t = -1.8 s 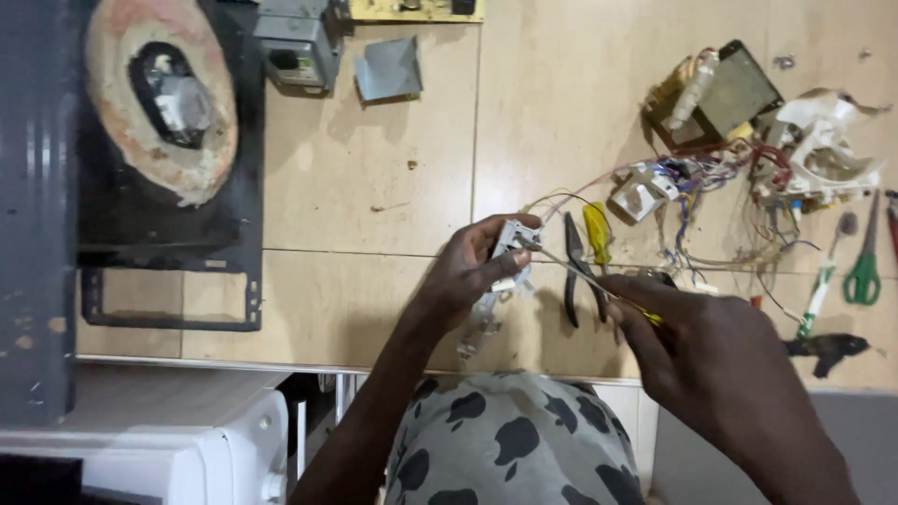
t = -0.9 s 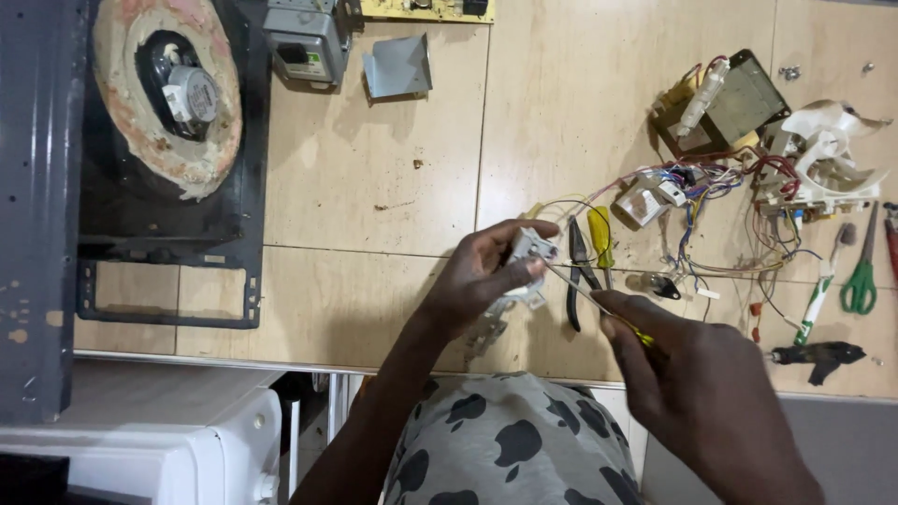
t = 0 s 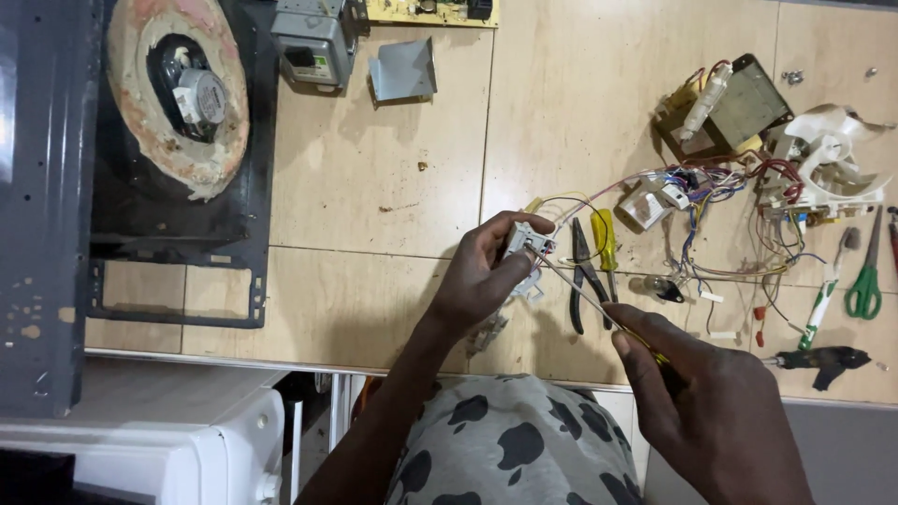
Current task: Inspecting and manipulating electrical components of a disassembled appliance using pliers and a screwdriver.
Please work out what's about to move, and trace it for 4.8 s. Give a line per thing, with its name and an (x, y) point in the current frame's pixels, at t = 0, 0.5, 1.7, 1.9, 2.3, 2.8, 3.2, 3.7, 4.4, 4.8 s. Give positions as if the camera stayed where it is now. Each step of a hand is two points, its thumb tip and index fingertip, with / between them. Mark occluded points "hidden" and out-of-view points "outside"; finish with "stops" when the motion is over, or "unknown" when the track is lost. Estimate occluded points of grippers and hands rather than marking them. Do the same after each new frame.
white plastic switch bracket with wires: (516, 281) (521, 272) (509, 284) (512, 274) (515, 276) (515, 279) (508, 274) (495, 295) (502, 294) (503, 292)
yellow-handled screwdriver with thin shaft: (612, 318) (599, 318) (583, 305) (584, 303) (593, 302) (592, 307) (572, 308) (583, 310) (546, 317) (543, 314)
left hand: (527, 257)/(553, 233) (522, 255)/(540, 235) (519, 268)/(524, 257) (526, 266)/(525, 259) (528, 263)/(530, 258) (524, 264)/(531, 257) (522, 259)/(525, 256) (504, 271)/(520, 248) (517, 275)/(518, 250) (511, 265)/(516, 243)
right hand: (625, 349)/(610, 312) (603, 340)/(595, 312) (586, 314)/(572, 305) (594, 318)/(574, 300) (604, 313)/(585, 305) (602, 317)/(579, 311) (583, 322)/(567, 310) (596, 320)/(579, 311) (550, 357)/(555, 344) (543, 350)/(546, 343)

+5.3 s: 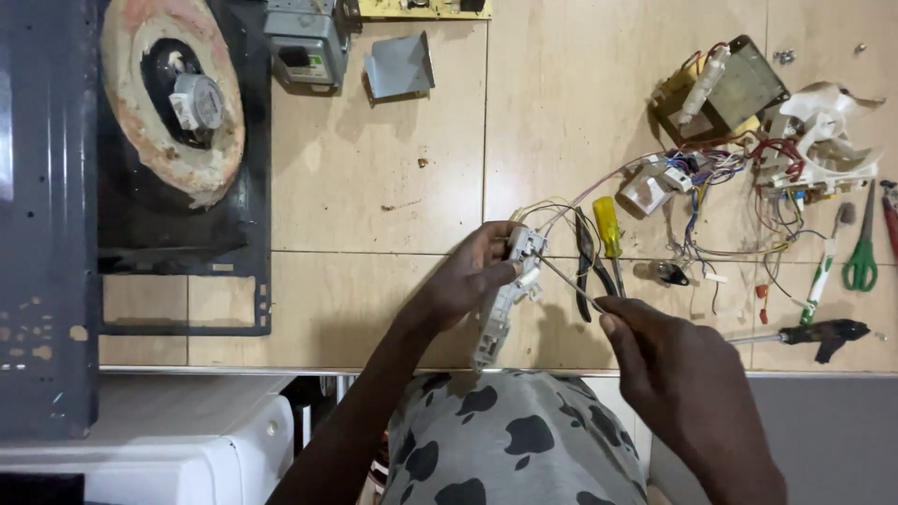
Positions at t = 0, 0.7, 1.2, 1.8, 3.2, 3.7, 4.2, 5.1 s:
white plastic switch bracket with wires: (508, 295) (503, 290) (516, 275) (489, 298) (606, 287) (590, 289) (542, 195) (520, 217)
yellow-handled screwdriver with thin shaft: (598, 307) (596, 308) (561, 321) (614, 290) (613, 285) (597, 273) (596, 311) (593, 291)
left hand: (522, 264)/(527, 234) (520, 263)/(529, 233) (526, 265)/(534, 256) (505, 258)/(526, 240) (559, 207)/(567, 208) (556, 217)/(551, 230) (519, 222)/(536, 213) (510, 216)/(529, 220)
right hand: (610, 323)/(601, 310) (606, 325)/(598, 311) (564, 351)/(566, 326) (624, 307)/(607, 326) (614, 248)/(589, 277) (597, 251)/(582, 278) (601, 332)/(590, 293) (592, 317)/(585, 279)

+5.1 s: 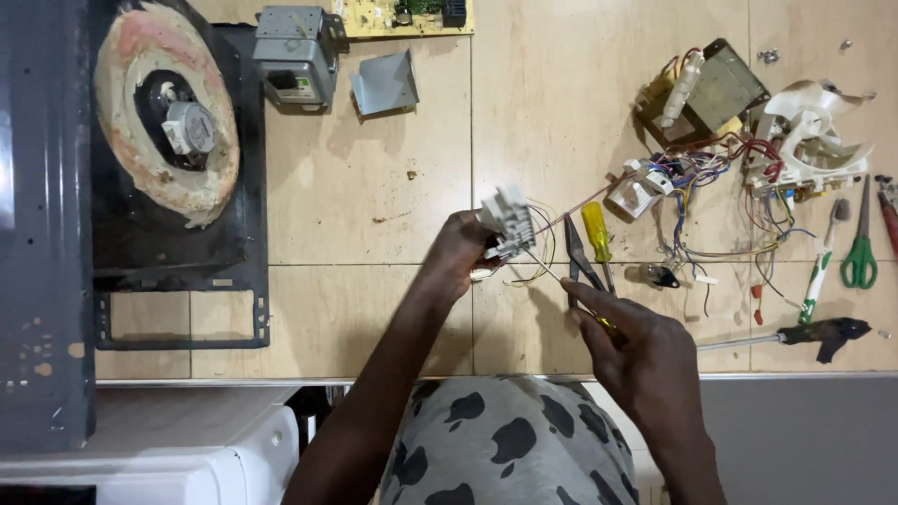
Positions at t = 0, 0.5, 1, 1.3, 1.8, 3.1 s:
white plastic switch bracket with wires: (508, 224) (554, 261) (555, 270) (549, 266) (552, 275) (548, 267)
left hand: (498, 224)/(517, 227) (511, 210)/(520, 221) (509, 208)/(519, 221) (508, 208)/(520, 223) (511, 213)/(520, 226) (503, 214)/(518, 221)
right hand: (577, 322)/(570, 285) (574, 311)/(567, 296) (568, 304)/(565, 288) (566, 306)/(566, 285) (560, 304)/(562, 287) (567, 311)/(578, 269)

